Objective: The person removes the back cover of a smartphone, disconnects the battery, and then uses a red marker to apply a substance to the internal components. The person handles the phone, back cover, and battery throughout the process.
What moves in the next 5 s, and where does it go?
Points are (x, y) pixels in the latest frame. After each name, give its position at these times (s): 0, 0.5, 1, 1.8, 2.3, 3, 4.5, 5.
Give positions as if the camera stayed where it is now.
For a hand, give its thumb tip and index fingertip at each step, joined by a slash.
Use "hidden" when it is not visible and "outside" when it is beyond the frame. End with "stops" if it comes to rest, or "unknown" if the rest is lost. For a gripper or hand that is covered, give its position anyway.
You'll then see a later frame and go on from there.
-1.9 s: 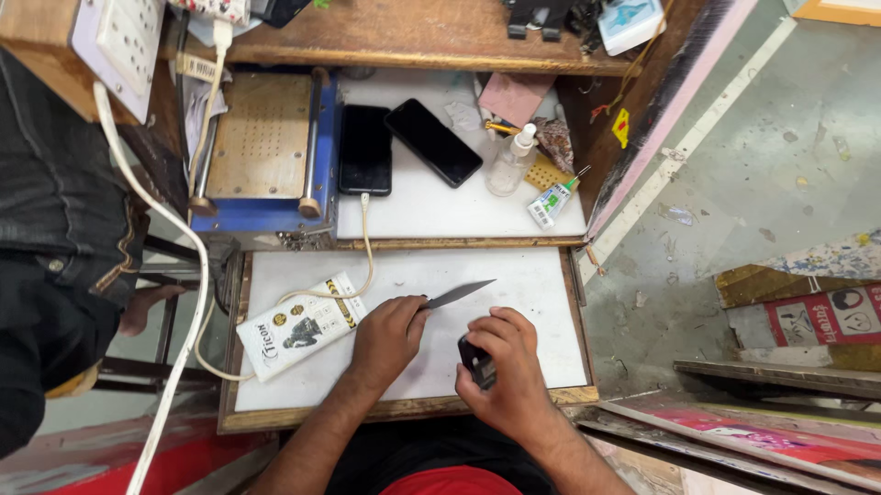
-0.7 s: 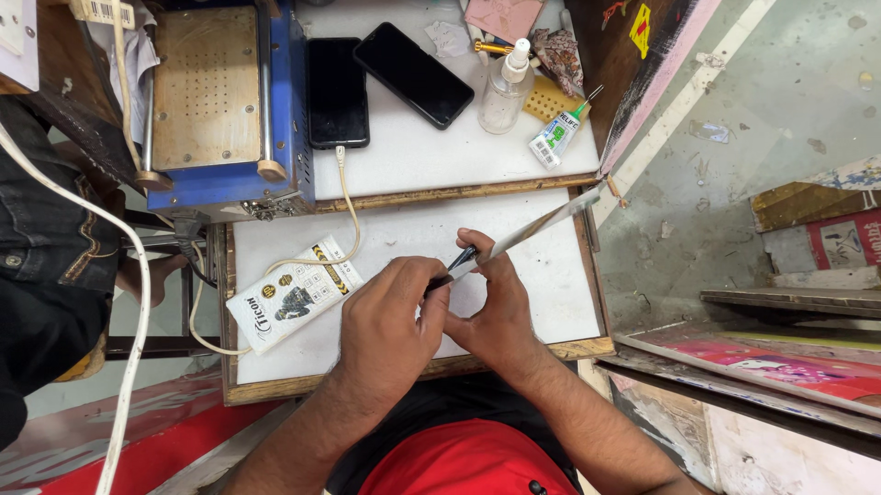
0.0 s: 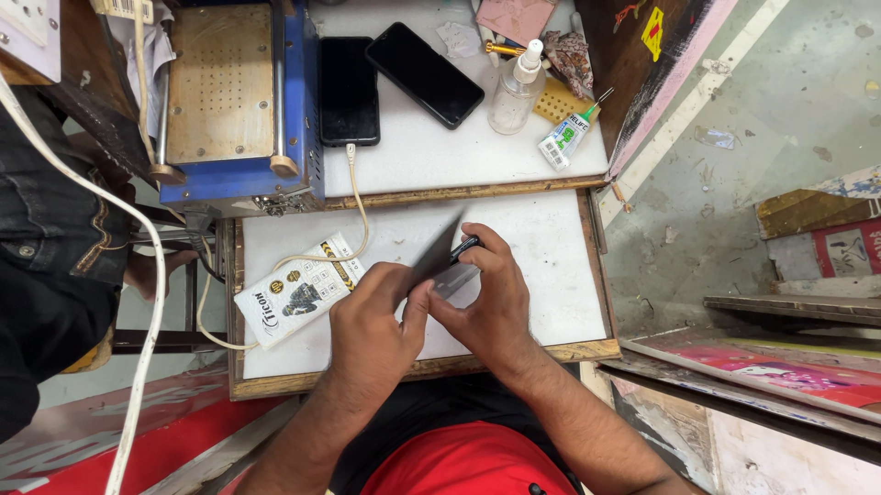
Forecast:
dark smartphone body: (461, 256) (455, 258) (455, 254) (455, 254) (446, 258) (452, 256) (446, 246) (438, 252)
long dark flexible sheet with gold print: (435, 254) (392, 280) (376, 298) (484, 228) (406, 292) (414, 299) (464, 307) (433, 315)
left hand: (429, 281)/(417, 274) (422, 286)/(415, 271) (409, 280)/(405, 272) (437, 274)/(429, 270) (415, 284)/(411, 270) (421, 282)/(420, 269) (423, 285)/(419, 264) (419, 296)/(408, 270)
right hand: (427, 285)/(467, 252) (432, 286)/(463, 251) (429, 281)/(470, 243) (437, 279)/(461, 256) (428, 285)/(457, 253) (438, 283)/(463, 250) (429, 282)/(450, 250) (422, 284)/(448, 250)

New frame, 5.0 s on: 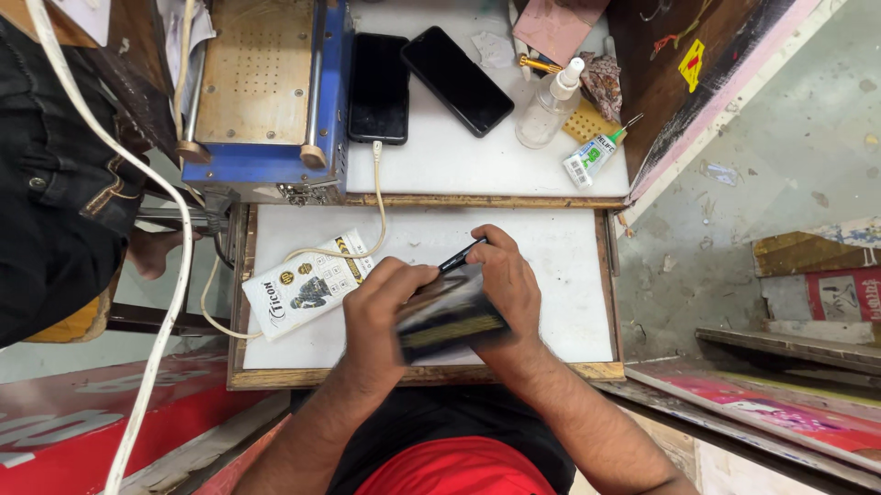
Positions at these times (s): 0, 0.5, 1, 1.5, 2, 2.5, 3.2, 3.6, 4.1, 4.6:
dark smartphone body: (461, 258) (462, 261) (463, 263) (464, 270) (470, 269) (458, 273) (491, 279) stops
grey phone back cover: hidden (468, 280) (469, 280) (467, 288) hidden hidden (493, 297) hidden hidden hidden
long dark flexible sheet with gold print: (452, 320) (377, 271) (386, 270) (385, 292) (478, 326) (473, 282) (332, 66) outside hidden hidden
left hand: (439, 300)/(431, 273) (433, 282)/(426, 278) (434, 279)/(431, 276) (428, 302)/(419, 284) (445, 313)/(438, 298) (417, 311)/(420, 299) (350, 149)/(327, 129) outside outside outside
right hand: (440, 288)/(472, 257) (443, 288)/(479, 252) (443, 286)/(479, 248) (443, 298)/(473, 268) (470, 296)/(471, 286) (444, 306)/(462, 273) (464, 298)/(504, 275) stops

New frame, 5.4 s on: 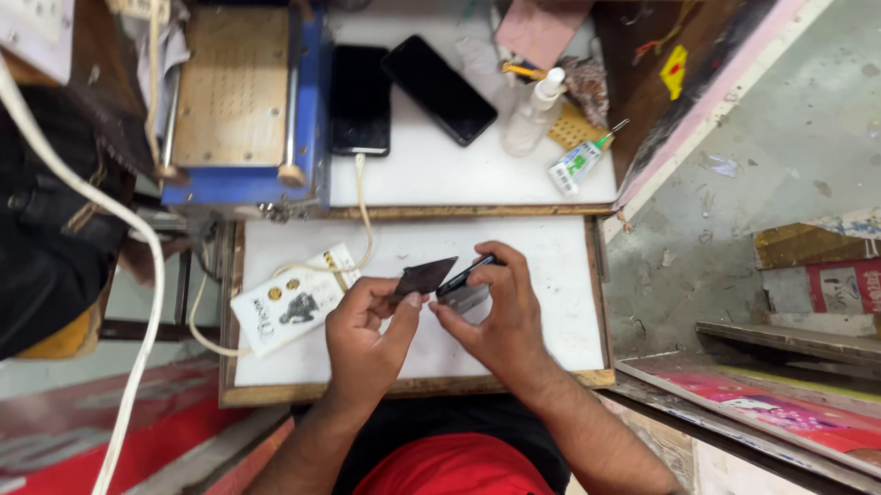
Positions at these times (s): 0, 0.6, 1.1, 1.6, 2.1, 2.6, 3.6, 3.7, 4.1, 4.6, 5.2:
dark smartphone body: (464, 278) (461, 282) (447, 296) (451, 284) (423, 298) (458, 280) (444, 286) (448, 286) (489, 306) (474, 311) (482, 315)
grey phone back cover: (469, 296) (464, 303) (454, 315) (456, 305) (431, 321) (460, 302) (442, 313) (446, 313) (492, 329) stops
small dark prying card: (424, 279) (437, 301) (409, 332) (417, 316) (388, 331) (412, 305) (417, 330) (418, 332) (420, 341) (429, 350) (436, 340)
left hand: (415, 300)/(410, 290) (428, 309)/(420, 300) (414, 330)/(412, 316) (425, 313)/(418, 307) (391, 334)/(384, 326) (419, 308)/(410, 310) (422, 317)/(413, 315) (427, 320)/(417, 319) (432, 352)/(426, 341) (439, 358)/(431, 348) (436, 350)/(433, 341)
right hand: (440, 304)/(478, 275) (441, 309)/(470, 279) (434, 325)/(459, 294) (436, 315)/(464, 283) (418, 326)/(436, 292) (438, 312)/(464, 278) (456, 307)/(454, 282) (468, 300)/(457, 283) (518, 309)/(512, 313) (518, 342)/(493, 319) (493, 350)/(501, 325)

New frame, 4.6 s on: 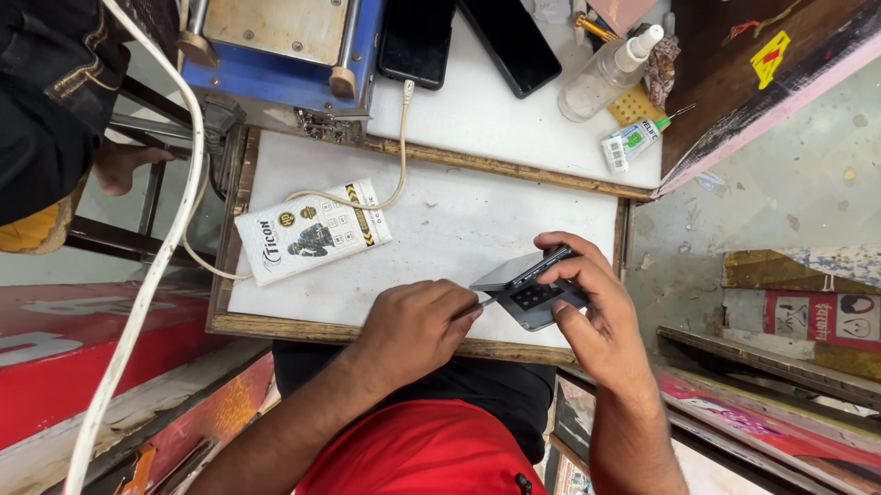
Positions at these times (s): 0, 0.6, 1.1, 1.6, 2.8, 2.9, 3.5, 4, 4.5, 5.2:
dark smartphone body: (523, 272) (532, 278) (524, 287) (523, 284) (524, 252) (524, 245) (545, 266) (542, 275) (534, 254) (551, 286)
grey phone back cover: (540, 301) (541, 299) (529, 317) (526, 310) (521, 281) (512, 278) (541, 289) (551, 296) (540, 271) (554, 292)
small dark prying card: (482, 304) (481, 295) (475, 320) (481, 314) (480, 273) (477, 265) (499, 288) (495, 308) (461, 272) (523, 314)
left hand: (475, 315)/(469, 304) (468, 306)/(466, 297) (447, 321)/(465, 298) (453, 311)/(467, 297) (479, 286)/(467, 285) (477, 275)/(464, 263) (498, 294)/(483, 293) (478, 313)/(478, 297) (469, 288)/(464, 279) (501, 316)/(505, 303)
right hand: (564, 312)/(546, 284) (537, 316)/(551, 292) (541, 325)/(539, 305) (539, 314)/(539, 297) (559, 256)/(552, 248) (557, 243)/(554, 236) (538, 299)/(547, 283) (534, 302)/(542, 289) (547, 277)/(548, 256) (559, 309)/(569, 290)

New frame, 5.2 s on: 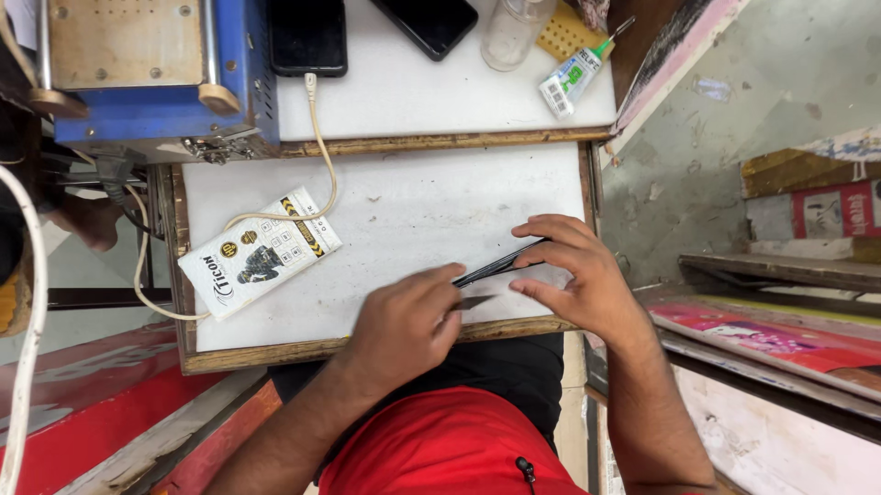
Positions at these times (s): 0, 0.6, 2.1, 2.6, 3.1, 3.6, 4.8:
dark smartphone body: (501, 264) (506, 268) (506, 270) (504, 277) (499, 281) (493, 280) (465, 259)
grey phone back cover: (505, 269) (509, 274) (512, 277) (512, 283) (507, 287) (504, 286) (466, 272)
small dark prying card: (472, 301) (479, 279) (479, 294) (466, 309) (459, 316) (448, 323) (410, 273)
left hand: (451, 308)/(449, 295) (469, 286)/(474, 273) (454, 296)/(464, 287) (438, 317)/(446, 305) (439, 325)/(445, 312) (445, 327)/(438, 318) (406, 284)/(400, 276)
right hand: (514, 287)/(520, 265) (520, 269)/(535, 271) (523, 267)/(545, 278) (523, 273)/(540, 281) (521, 275)/(542, 283) (524, 270)/(545, 278) (490, 272)/(493, 265)

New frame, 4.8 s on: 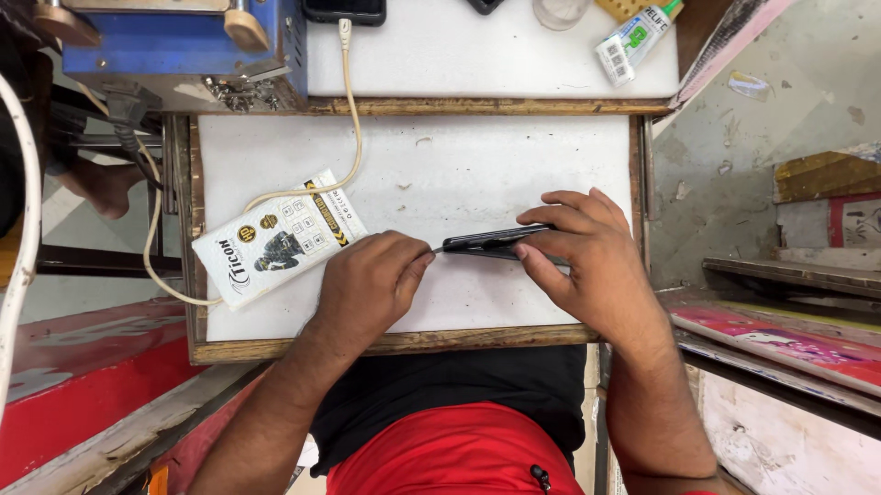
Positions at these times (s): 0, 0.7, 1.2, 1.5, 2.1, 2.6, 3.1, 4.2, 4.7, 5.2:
dark smartphone body: (496, 239) (494, 235) (491, 236) (482, 235) (484, 234) (479, 240) (482, 240) (493, 212) (495, 228) (503, 241)
grey phone back cover: (496, 253) (493, 255) (466, 253) (461, 255) (463, 261) (466, 265) (494, 270) (466, 233) (462, 220) (440, 243)
small dark prying card: (436, 250) (441, 250) (431, 253) (431, 255) (444, 254) (344, 217) stops
left hand: (429, 263)/(424, 253) (433, 259)/(425, 259) (421, 265)/(407, 263) (408, 268)/(413, 257) (415, 264)/(416, 264) (358, 230)/(329, 234) (490, 323)/(476, 280) (466, 250)/(444, 169) (474, 209)/(466, 160) (457, 209)/(462, 199)
right hand: (522, 255)/(525, 247) (517, 260)/(515, 250) (490, 274)/(470, 251) (480, 270)/(465, 251) (483, 277)/(467, 258) (494, 268)/(478, 258) (493, 286)/(474, 242) (505, 246)/(517, 199) (494, 276)/(518, 232) (509, 280)/(525, 237)

